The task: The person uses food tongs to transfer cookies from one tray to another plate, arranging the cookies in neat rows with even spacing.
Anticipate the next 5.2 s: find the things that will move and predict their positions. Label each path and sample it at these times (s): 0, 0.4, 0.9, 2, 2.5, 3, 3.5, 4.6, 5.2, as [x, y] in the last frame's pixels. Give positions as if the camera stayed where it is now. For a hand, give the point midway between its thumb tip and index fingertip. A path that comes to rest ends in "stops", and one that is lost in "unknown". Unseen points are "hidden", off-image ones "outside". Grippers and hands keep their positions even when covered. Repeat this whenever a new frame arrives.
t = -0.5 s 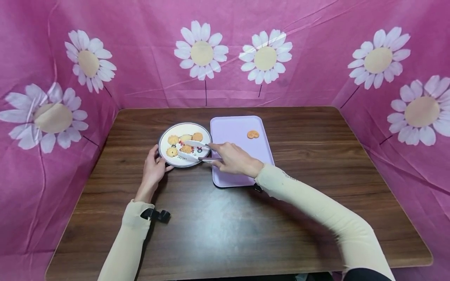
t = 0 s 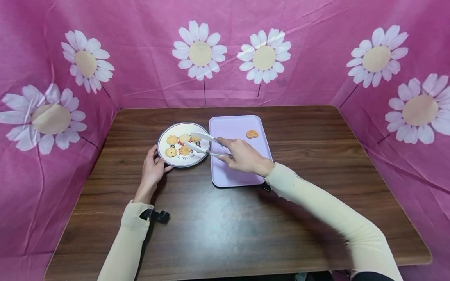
white-tipped metal food tongs: [210, 147] [230, 140] [257, 137] [266, 143] [267, 143] [267, 143] [267, 143] [232, 141] [217, 148]
small orange-brown cookie: [252, 134] [252, 134] [252, 134] [252, 134] [252, 134] [253, 135] [253, 134] [216, 134] [202, 144]
right hand: [220, 149] [238, 143] [266, 138] [277, 147] [277, 147] [277, 148] [276, 147] [241, 144] [226, 151]

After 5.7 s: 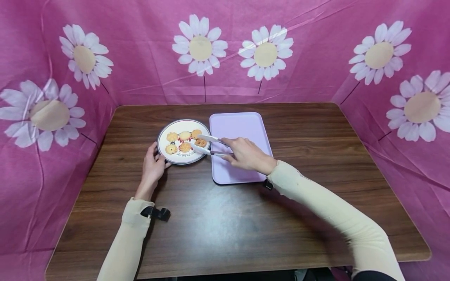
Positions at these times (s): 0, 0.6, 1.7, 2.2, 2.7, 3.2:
white-tipped metal food tongs: [215, 147] [215, 147] [229, 139] [251, 137] [276, 133] [291, 134]
right hand: [225, 149] [225, 150] [237, 142] [260, 140] [287, 137] [299, 137]

